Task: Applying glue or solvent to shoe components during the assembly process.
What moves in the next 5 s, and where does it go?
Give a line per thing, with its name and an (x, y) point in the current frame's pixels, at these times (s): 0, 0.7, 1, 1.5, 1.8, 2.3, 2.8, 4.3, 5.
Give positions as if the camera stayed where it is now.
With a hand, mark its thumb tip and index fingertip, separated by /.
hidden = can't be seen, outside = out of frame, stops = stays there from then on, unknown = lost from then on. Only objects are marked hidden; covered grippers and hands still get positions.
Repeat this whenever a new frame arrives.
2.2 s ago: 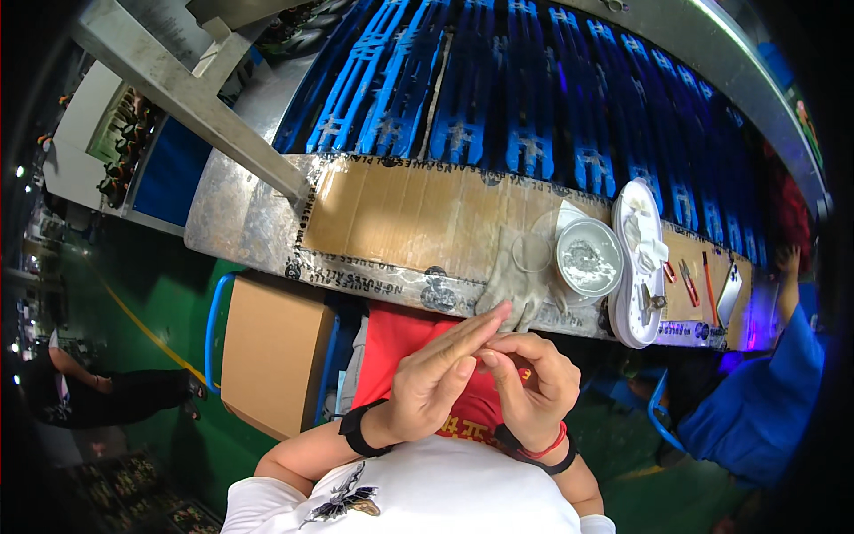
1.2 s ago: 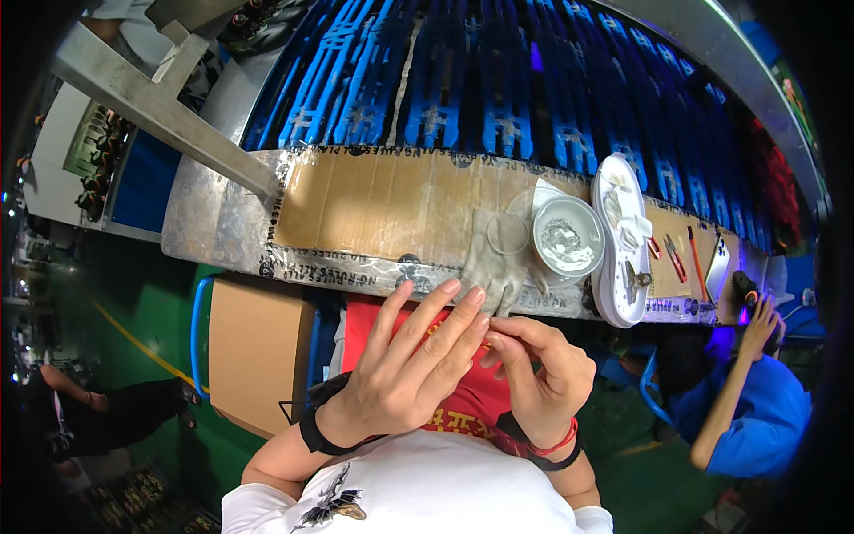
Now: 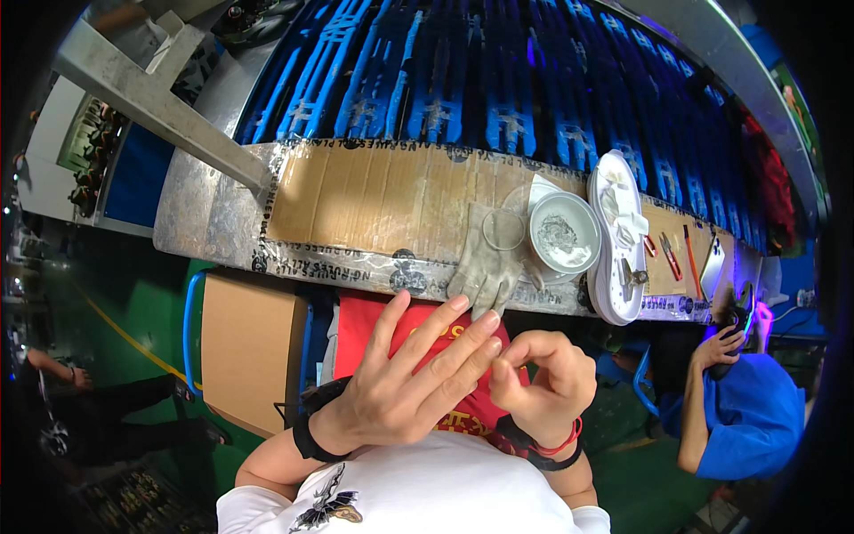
left hand: (468, 376)/(482, 341) (459, 370)/(478, 335) (458, 375)/(480, 340) (464, 382)/(484, 349) (451, 380)/(481, 339) (393, 323)/(458, 307) (391, 314)/(458, 310) (418, 344)/(471, 325) (424, 350)/(476, 330)
right hand: (482, 362)/(505, 352) (482, 360)/(506, 346) (490, 360)/(500, 346) (487, 357)/(511, 350) (521, 348)/(549, 342) (504, 345)/(519, 331) (491, 335)/(502, 322) (487, 351)/(509, 341) (494, 353)/(519, 344)

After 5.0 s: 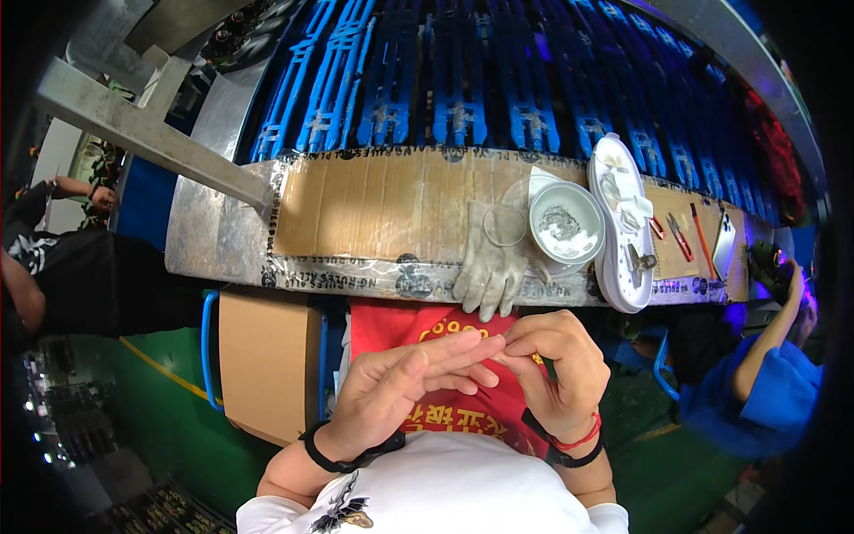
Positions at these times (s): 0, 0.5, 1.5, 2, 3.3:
left hand: (419, 353)/(475, 329) (419, 359)/(477, 337) (422, 351)/(481, 335) (412, 336)/(476, 320) (426, 351)/(480, 334)
right hand: (495, 352)/(517, 341) (498, 361)/(517, 345) (492, 367)/(515, 358) (506, 361)/(531, 355) (504, 363)/(524, 349)

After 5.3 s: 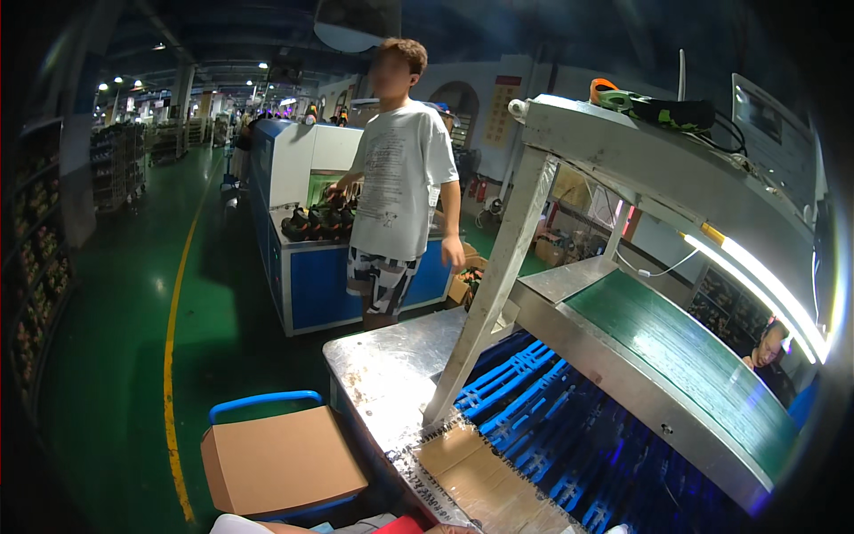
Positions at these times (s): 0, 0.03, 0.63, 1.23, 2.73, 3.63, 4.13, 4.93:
left hand: outside outside (455, 528)/outside (435, 519)/(438, 524) (416, 509)/(421, 512) stops
right hand: outside outside outside (786, 365)/(787, 366) (768, 195)/(762, 184) (765, 188)/(759, 183) (765, 171)/(767, 174) unknown

